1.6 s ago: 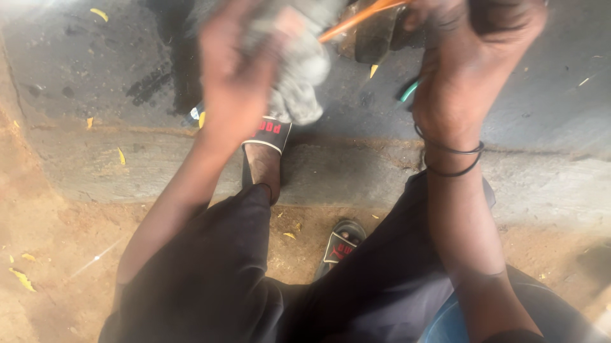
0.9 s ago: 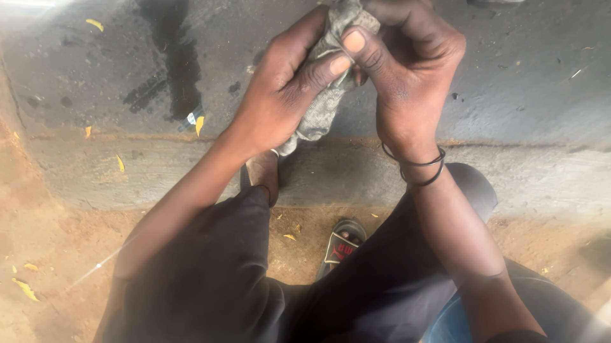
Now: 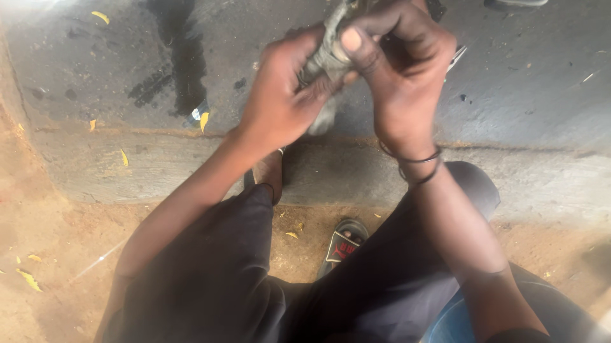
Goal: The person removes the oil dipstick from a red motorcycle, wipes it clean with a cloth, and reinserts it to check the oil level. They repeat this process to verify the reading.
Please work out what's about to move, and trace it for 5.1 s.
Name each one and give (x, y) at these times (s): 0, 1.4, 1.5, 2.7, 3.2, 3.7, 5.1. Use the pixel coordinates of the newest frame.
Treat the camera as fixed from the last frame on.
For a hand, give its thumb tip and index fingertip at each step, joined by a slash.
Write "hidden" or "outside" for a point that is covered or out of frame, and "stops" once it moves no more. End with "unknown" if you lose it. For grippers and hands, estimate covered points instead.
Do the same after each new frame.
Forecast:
orange oil dipstick with grey cap: (342, 51) (338, 80) (338, 91) (342, 55) (347, 65) (345, 100) (343, 43)
grey cloth rag: (325, 71) (305, 114) (301, 138) (313, 74) (319, 77) (307, 142) (310, 75)
left hand: (357, 79)/(346, 59) (334, 83)/(347, 70) (331, 88)/(350, 78) (349, 77)/(346, 69) (348, 85)/(338, 65) (341, 98)/(352, 98) (347, 76)/(345, 53)
right hand: (353, 34)/(356, 44) (350, 52)/(353, 38) (349, 59)/(353, 46) (349, 40)/(357, 49) (357, 55)/(371, 60) (369, 69)/(364, 62) (362, 50)/(361, 34)

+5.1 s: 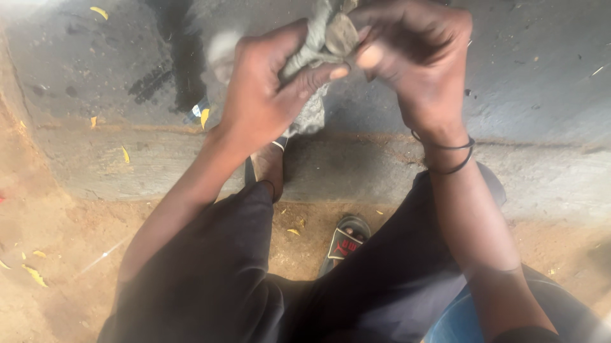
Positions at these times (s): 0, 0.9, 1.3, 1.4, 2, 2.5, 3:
orange oil dipstick with grey cap: (340, 38) (342, 92) (339, 78) (343, 72) (352, 51) (365, 43) (397, 46)
grey cloth rag: (305, 71) (305, 130) (306, 126) (313, 101) (318, 116) (318, 103) (292, 87)
left hand: (345, 73)/(342, 48) (335, 89)/(353, 90) (330, 81)/(351, 75) (329, 74)/(350, 69) (333, 81)/(341, 91) (347, 82)/(343, 81) (262, 30)/(293, 42)
right hand: (359, 45)/(358, 28) (369, 59)/(353, 55) (372, 64)/(354, 57) (363, 58)/(352, 44) (355, 35)/(367, 16) (408, 23)/outside outside

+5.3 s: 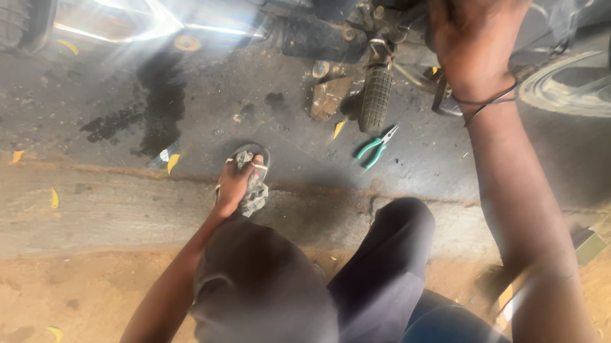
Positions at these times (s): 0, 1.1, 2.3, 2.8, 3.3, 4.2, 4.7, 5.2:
grey cloth rag: (252, 192) (240, 185) (300, 173) stops
left hand: (254, 161)/(255, 163) (239, 155)/(244, 156) unknown
right hand: outside/(446, 1) (478, 34)/(459, 42) (417, 144)/(405, 152) (415, 136)/(397, 145) (412, 135)/(399, 141) (408, 135)/(398, 140) (406, 134)/(396, 138) (398, 135)/(389, 139)

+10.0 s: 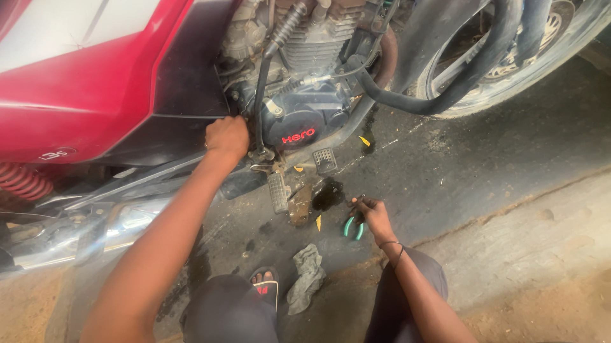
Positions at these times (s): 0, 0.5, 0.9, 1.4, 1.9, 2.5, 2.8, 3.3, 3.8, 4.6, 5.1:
left hand: (238, 133)/(238, 130) (242, 138)/(245, 120) (246, 128)/(248, 124) (243, 127)/(245, 118) (248, 131)/(247, 123) (243, 137)/(242, 130) (242, 137)/(243, 130) (248, 130)/(250, 129) (253, 122)/(254, 123) (269, 131)/(270, 128) (265, 132)/(267, 131)
right hand: (357, 201)/(350, 206) (355, 200)/(349, 206) (355, 201)/(351, 205) (362, 199)/(356, 201) (359, 201)/(354, 206) (365, 200)/(359, 205) (367, 202)/(360, 206) (368, 206)/(363, 208) (359, 152)/(355, 150) (98, 41)/outside (178, 42)/outside

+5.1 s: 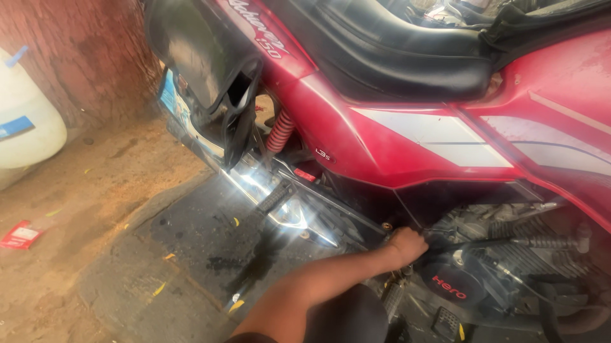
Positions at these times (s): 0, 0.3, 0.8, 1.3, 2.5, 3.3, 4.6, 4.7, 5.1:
left hand: (412, 250)/(413, 250) (410, 250)/(410, 250) (407, 252)/(405, 251) (409, 247)/(411, 245) (407, 238)/(407, 237) (406, 240)/(407, 239) (409, 225)/(409, 225) (412, 226)/(412, 225) (412, 232)/(416, 226)
right hand: (580, 240)/(609, 215) (581, 251)/(609, 221) (514, 285)/(508, 264) (479, 284)/(479, 251) (463, 311)/(459, 275) (449, 311)/(443, 273) (528, 306)/(536, 299) (520, 301)/(529, 292) (477, 302)/(490, 275)

